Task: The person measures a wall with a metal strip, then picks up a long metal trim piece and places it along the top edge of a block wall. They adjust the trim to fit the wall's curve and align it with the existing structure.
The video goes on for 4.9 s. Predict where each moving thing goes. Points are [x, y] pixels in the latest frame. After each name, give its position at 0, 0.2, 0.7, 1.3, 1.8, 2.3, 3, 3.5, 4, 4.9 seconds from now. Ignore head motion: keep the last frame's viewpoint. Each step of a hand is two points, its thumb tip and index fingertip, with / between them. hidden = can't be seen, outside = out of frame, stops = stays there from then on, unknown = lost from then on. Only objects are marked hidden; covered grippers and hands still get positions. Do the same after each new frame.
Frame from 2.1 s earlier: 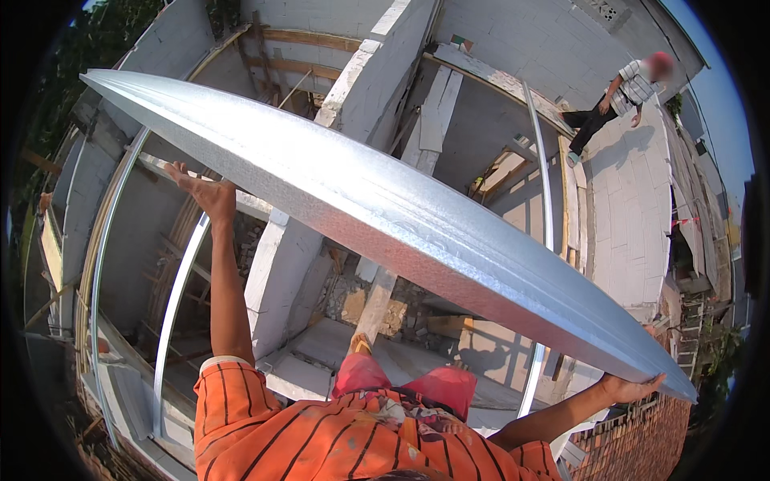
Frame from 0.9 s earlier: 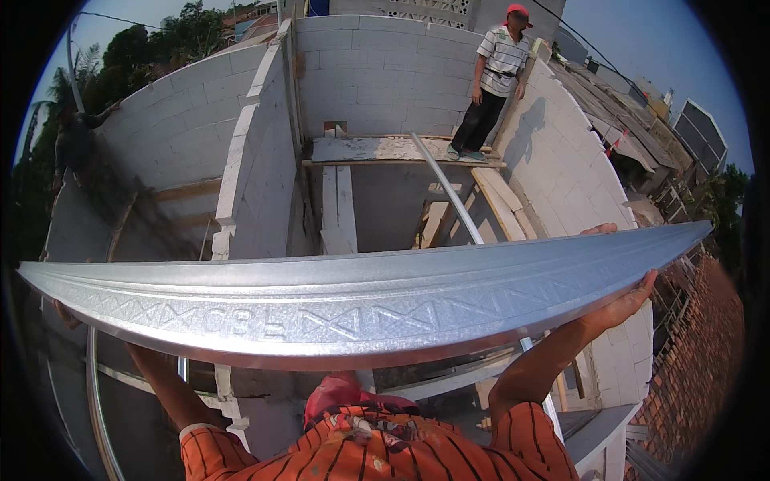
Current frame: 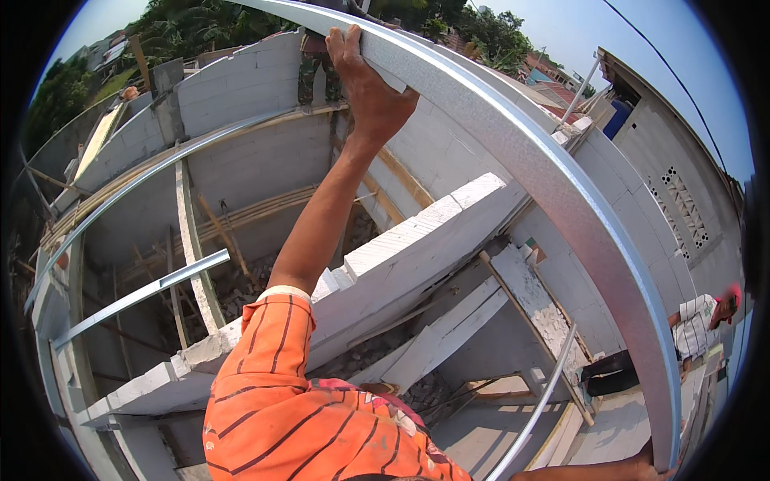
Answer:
long silver metal channel: [511, 144] [535, 150] [573, 159] [612, 179] [638, 170] [645, 132] [622, 122] [607, 116] [581, 130] [582, 142]
left hand: [417, 76]/[356, 30] [452, 79]/[407, 40] [503, 95]/[493, 64] [527, 97]/[520, 75] [531, 161]/[526, 139] [524, 157]/[525, 138] [532, 163]/[530, 143] [532, 163]/[531, 145] [532, 162]/[532, 144] [537, 158]/[530, 141]
right hand: [680, 442]/[680, 418] [686, 407]/[682, 386] [692, 333]/[680, 326] [684, 259]/[679, 254] [681, 219]/[677, 208] [690, 195]/[687, 192] unknown

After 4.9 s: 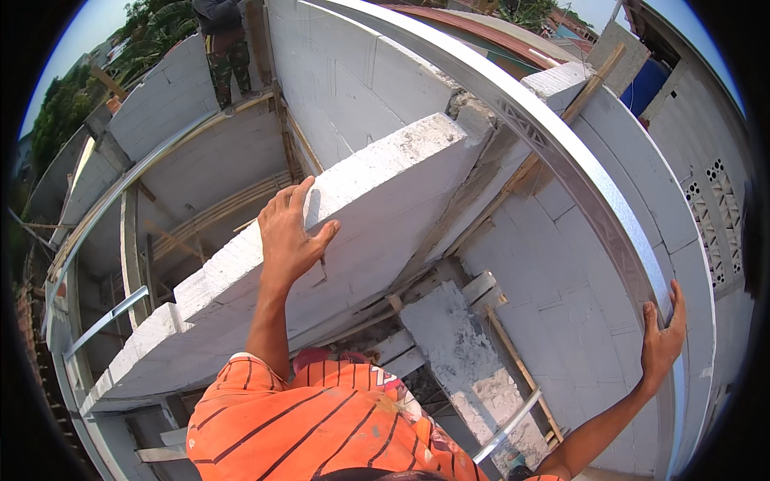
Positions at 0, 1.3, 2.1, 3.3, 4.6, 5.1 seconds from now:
long silver metal channel: [547, 138] [518, 173] [521, 156] [579, 258] [534, 189] [532, 183]
left hand: [333, 225]/[309, 181] [351, 216]/[325, 167] [348, 217]/[325, 169] [400, 154]/[386, 111] [528, 187]/[526, 162] [534, 188]/[531, 163]
right hand: [655, 302]/[674, 284] [582, 330]/[599, 277] [601, 346]/[642, 278] [577, 297]/[606, 267] [601, 353]/[636, 318] [603, 354]/[638, 320]

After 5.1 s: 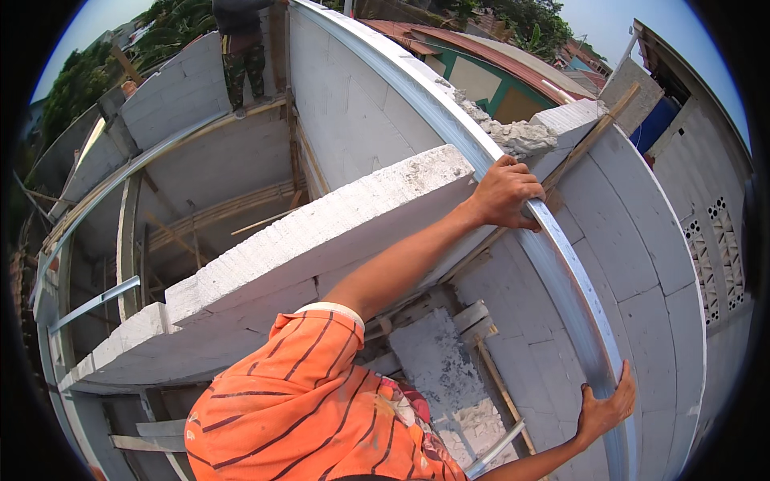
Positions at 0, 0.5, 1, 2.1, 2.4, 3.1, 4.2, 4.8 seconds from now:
long silver metal channel: [535, 222] [540, 233] [538, 228] [540, 233] [541, 233] [533, 230] [555, 281] [524, 218]
left hand: [537, 228]/[536, 202] [536, 225]/[541, 198] [532, 225]/[540, 197] [529, 222]/[539, 195] [529, 223]/[538, 194] [524, 219]/[535, 193] [475, 118]/[484, 113] [493, 138]/[498, 114]
right hand: [590, 395]/[627, 364] [591, 393]/[627, 363] [590, 392]/[627, 365] [589, 391]/[626, 365] [589, 391]/[625, 366] [587, 389]/[622, 365] [585, 378]/[618, 362] [584, 392]/[622, 369]

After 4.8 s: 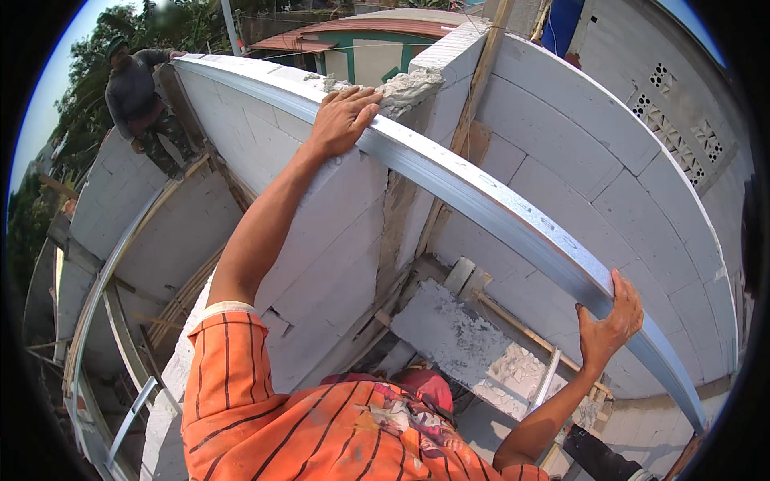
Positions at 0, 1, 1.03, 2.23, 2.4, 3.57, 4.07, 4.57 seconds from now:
long silver metal channel: [433, 168] [421, 150] [418, 149] [440, 131] [450, 126] [412, 144] stops
left hand: [374, 106]/[372, 81] [386, 108]/[388, 101] [392, 108]/[392, 102] [418, 99]/[411, 104] [418, 92]/[413, 95] [394, 111]/[396, 105] [387, 113]/[390, 106] [387, 112]/[388, 101]
right hand: [586, 311]/[616, 275] [592, 303]/[620, 270] [588, 301]/[618, 273] [565, 245]/[586, 211] [565, 229]/[583, 195] [579, 254]/[589, 229] unknown

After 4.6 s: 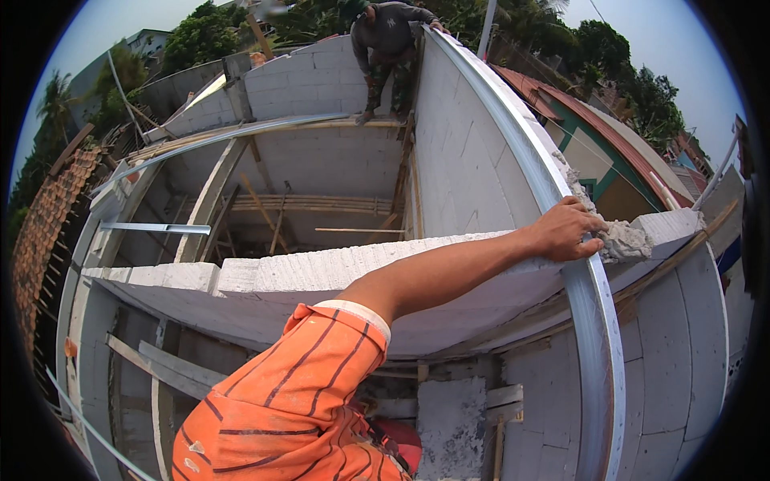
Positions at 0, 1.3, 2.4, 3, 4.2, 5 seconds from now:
long silver metal channel: [591, 289] [600, 374] [590, 298] [590, 297] [595, 303] [588, 297]
left hand: [596, 246]/[601, 234] [581, 209]/[589, 208] [598, 246]/[601, 240] [601, 243]/[613, 215] [599, 243]/[602, 237] [596, 239]/[600, 232]

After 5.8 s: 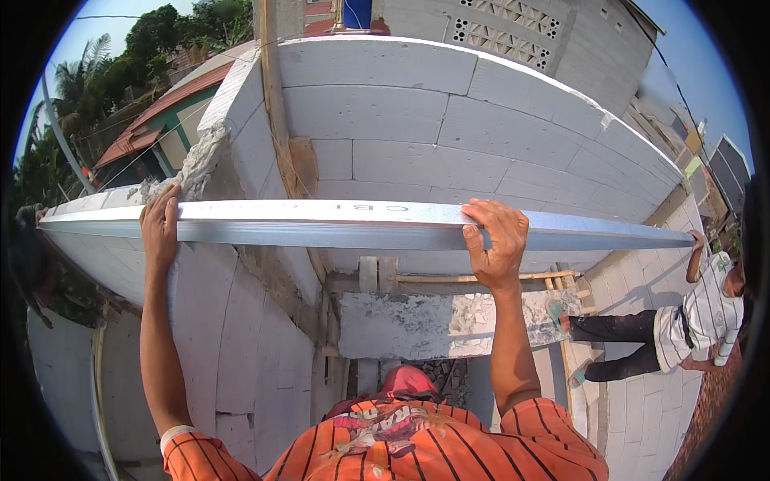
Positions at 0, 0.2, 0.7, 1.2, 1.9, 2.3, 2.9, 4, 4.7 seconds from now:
long silver metal channel: [259, 222] [291, 234] [261, 274] [224, 233] [217, 233] [216, 235] [216, 219] [199, 233] [119, 237]
left hand: [171, 200]/[175, 186] [134, 217]/[141, 202] [132, 225]/[140, 209] [165, 215]/[167, 198] [163, 214]/[168, 200] [165, 214]/[168, 200] [173, 204]/[173, 189] unknown
right hand: [467, 224]/[470, 211] [551, 229]/[575, 209] [656, 209]/[659, 193] [460, 270]/[415, 229] [442, 260]/[402, 216] [447, 262]/[407, 214] [410, 250]/[359, 204] [201, 230]/[152, 190] [247, 214]/[195, 195]

